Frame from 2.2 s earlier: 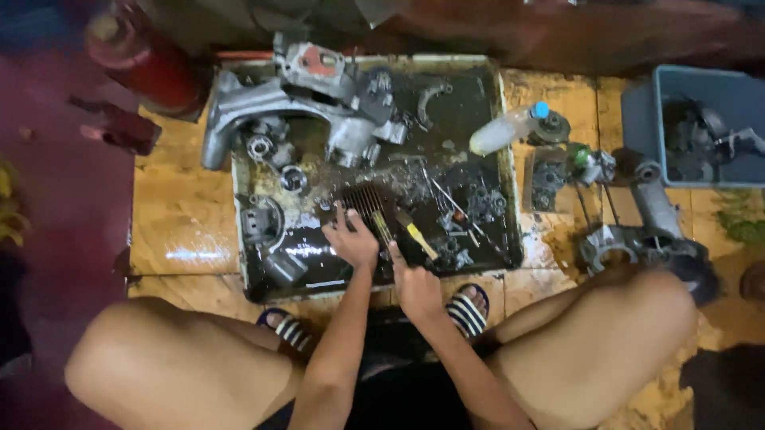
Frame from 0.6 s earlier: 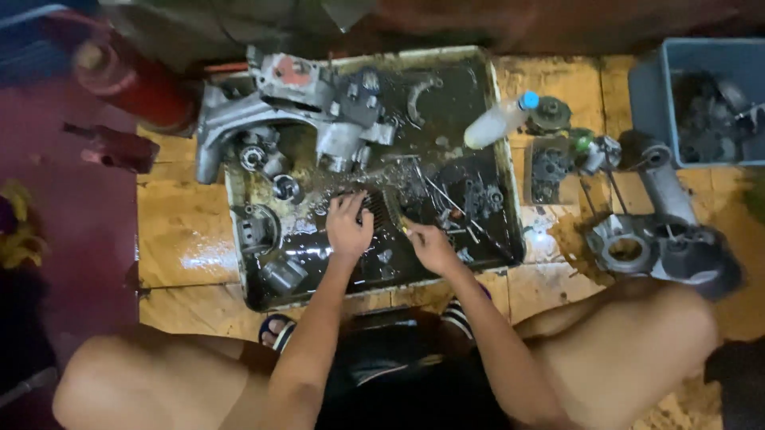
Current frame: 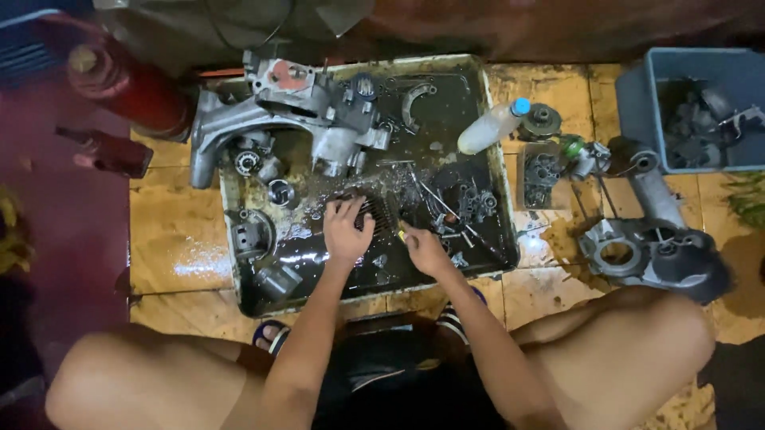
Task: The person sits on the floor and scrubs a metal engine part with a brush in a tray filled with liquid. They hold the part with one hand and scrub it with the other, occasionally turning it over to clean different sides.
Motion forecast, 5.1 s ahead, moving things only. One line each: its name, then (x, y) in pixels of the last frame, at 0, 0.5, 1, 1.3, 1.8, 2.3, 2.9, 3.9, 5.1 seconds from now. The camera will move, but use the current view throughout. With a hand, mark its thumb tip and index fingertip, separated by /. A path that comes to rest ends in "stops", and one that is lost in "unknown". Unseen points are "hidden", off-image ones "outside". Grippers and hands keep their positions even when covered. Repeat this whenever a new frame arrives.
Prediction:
dark finned engine cylinder: (362, 216) (348, 221) (346, 221) (332, 225) (318, 238) (308, 238) (318, 252) (336, 246) (366, 245)
yellow-handled wire brush: (398, 226) (453, 213) (464, 210) (457, 209) (383, 214) (344, 226) (346, 223) (367, 245) (398, 240)
left hand: (368, 213)/(366, 199) (379, 227)/(378, 199) (387, 218)/(378, 205) (363, 212)/(358, 214) (335, 255)/(298, 227) (324, 255)/(286, 237) (291, 234)/(293, 248) (329, 225)/(316, 235) (372, 239)/(351, 240)
right hand: (405, 236)/(400, 232) (467, 243)/(453, 228) (477, 242)/(470, 226) (471, 242)/(462, 221) (376, 237)/(377, 244) (325, 247)/(341, 257) (311, 250)/(327, 249) (379, 264)/(378, 250) (408, 254)/(405, 261)

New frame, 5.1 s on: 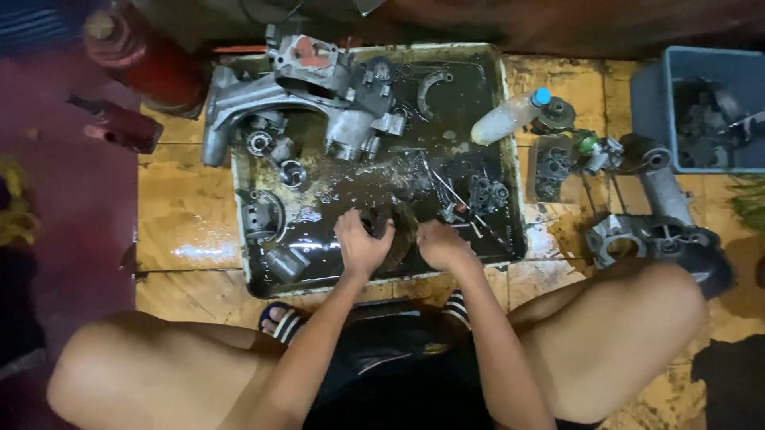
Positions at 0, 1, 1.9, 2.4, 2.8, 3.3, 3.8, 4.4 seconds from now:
dark finned engine cylinder: (381, 229) (361, 220) (352, 222) (347, 215) (331, 230) stops
yellow-handled wire brush: (414, 226) (397, 225) (395, 232) (386, 230) (371, 246) (366, 241) (363, 241) (376, 241)
left hand: (387, 223)/(367, 223) (359, 198)/(346, 205) (357, 205)/(346, 203) (350, 191)/(334, 182) (329, 199)/(299, 201) (328, 198)/(303, 194) (314, 202)/(300, 197) (312, 204)/(292, 199)
right hand: (424, 239)/(420, 247) (404, 242)/(400, 238) (408, 248)/(400, 234) (395, 256)/(385, 239) (379, 270)/(372, 263) (374, 264)/(367, 244) (376, 269)/(370, 251) (377, 268)/(370, 263)

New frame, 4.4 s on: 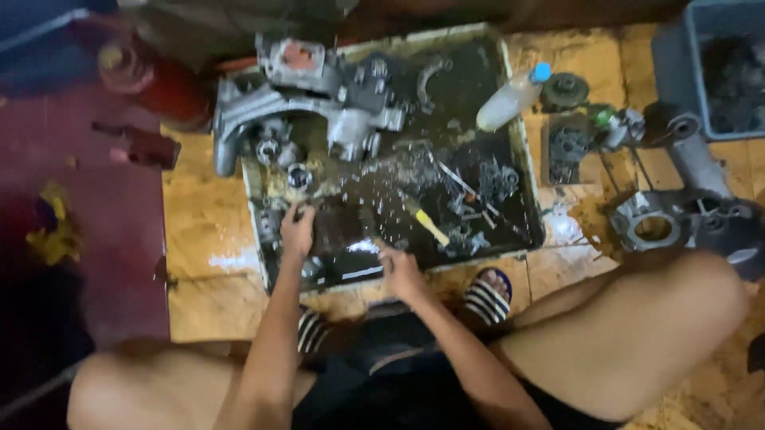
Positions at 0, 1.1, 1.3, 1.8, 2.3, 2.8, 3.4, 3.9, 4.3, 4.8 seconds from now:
dark finned engine cylinder: (331, 225) (363, 226) (370, 215) (363, 223) (366, 217) stops
yellow-handled wire brush: (375, 235) (390, 213) (404, 221) (391, 217) (394, 219) (392, 221) (398, 219) (394, 223) (404, 208) (404, 230)
left hand: (314, 204)/(296, 201) (351, 201)/(340, 208) (358, 192)/(341, 201) (355, 201)/(340, 206) (343, 205)/(335, 209) (347, 210)/(337, 212) (340, 209)/(337, 212) (346, 211)/(340, 211) (379, 203)/(348, 188) (381, 206)/(355, 191)
right hand: (377, 262)/(372, 257) (394, 234)/(391, 218) (401, 245)/(399, 234) (391, 242)/(389, 237) (400, 245)/(396, 223) (395, 246)/(390, 228) (401, 239)/(400, 227) (394, 246)/(394, 238) (410, 236)/(409, 234) (415, 276)/(411, 276)

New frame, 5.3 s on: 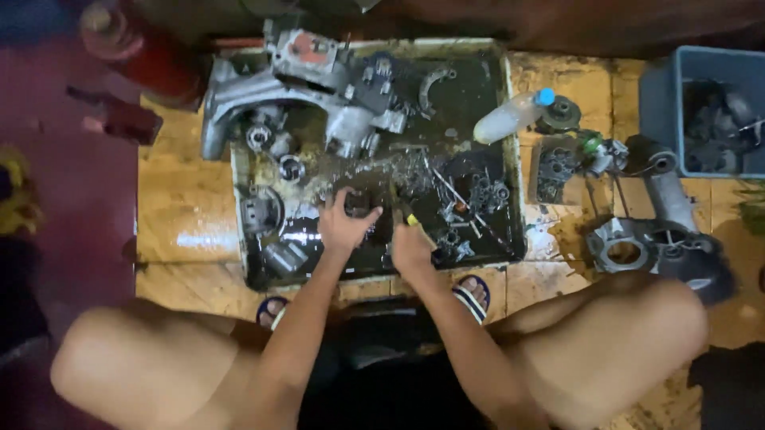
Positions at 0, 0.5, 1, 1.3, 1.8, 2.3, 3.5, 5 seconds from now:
yellow-handled wire brush: (396, 207) (397, 227) (399, 220) (399, 232) (396, 206) (389, 226) (387, 220) (397, 234)
left hand: (379, 212)/(354, 195) (377, 208)/(349, 191) (378, 209)/(354, 194) (381, 214)/(356, 196) (380, 211)/(350, 196) (365, 207)/(330, 205) (349, 212)/(319, 211) (370, 213)/(353, 192)
right hand: (404, 242)/(401, 232) (402, 272)/(398, 274) (396, 255)/(394, 257) (401, 274)/(400, 274) (396, 231)/(397, 223) (388, 251)/(387, 241) (390, 231)/(386, 225) (399, 265)/(401, 244)

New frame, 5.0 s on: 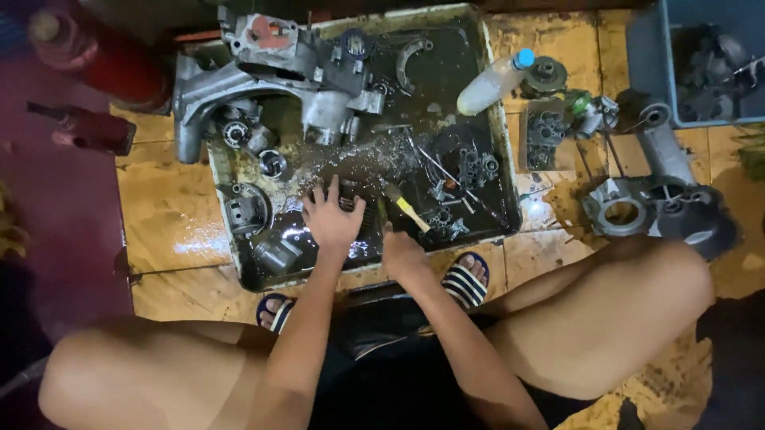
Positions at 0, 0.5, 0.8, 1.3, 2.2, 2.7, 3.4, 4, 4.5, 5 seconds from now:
yellow-handled wire brush: (385, 219) (379, 204) (375, 242) (381, 203) (378, 203) (379, 213) (381, 212) (381, 197) (383, 228) (381, 198)
left hand: (355, 200)/(336, 181) (354, 203)/(335, 185) (350, 205)/(331, 190) (347, 203)/(329, 189) (339, 201)/(322, 193) (337, 199)/(318, 193) (340, 200)/(324, 195) stops
right hand: (391, 251)/(390, 229) (383, 231)/(385, 232) (381, 274)/(380, 274) (387, 230)/(389, 237) (378, 238)/(377, 227) (385, 252)/(382, 217) (390, 245)/(384, 223) (383, 229)/(381, 215) (389, 266)/(385, 246) (384, 237)/(382, 217)

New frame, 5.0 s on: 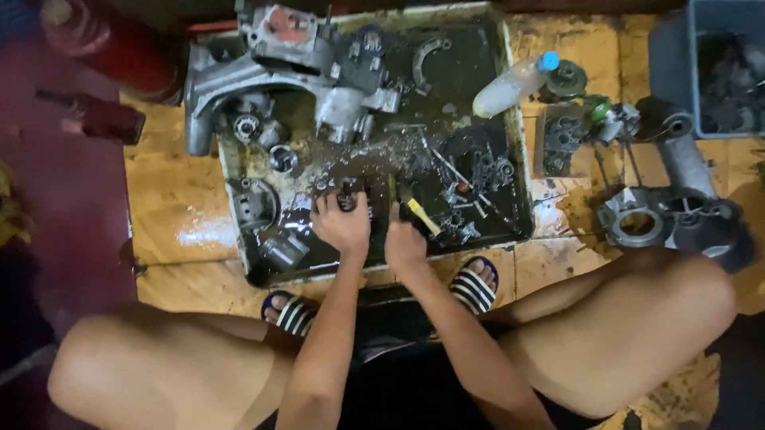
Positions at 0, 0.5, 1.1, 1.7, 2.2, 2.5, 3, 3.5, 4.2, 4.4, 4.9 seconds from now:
dark finned engine cylinder: (351, 203) (351, 207) (356, 208) (352, 210) (333, 217) (331, 219) (345, 207) (353, 216) (353, 212) stops
yellow-handled wire brush: (393, 201) (394, 233) (396, 214) (400, 201) (372, 197) (366, 199) (369, 189) (379, 229) (377, 210) (374, 228) (380, 226)
left hand: (352, 200)/(340, 196) (350, 200)/(339, 192) (350, 199)/(338, 196) (337, 199)/(326, 199) (308, 203)/(307, 200) (315, 196)/(318, 194) (338, 193)/(338, 191) (339, 195)/(339, 200) (333, 197)/(334, 198) stops
right hand: (395, 240)/(393, 220) (400, 275)/(399, 241) (405, 258)/(401, 250) (389, 213)/(402, 201) (348, 209)/(363, 212) (348, 217)/(365, 219) (345, 215)/(368, 209) (376, 260)/(376, 251) (372, 233)/(373, 227) (374, 257)/(372, 247) (377, 257)/(378, 249)

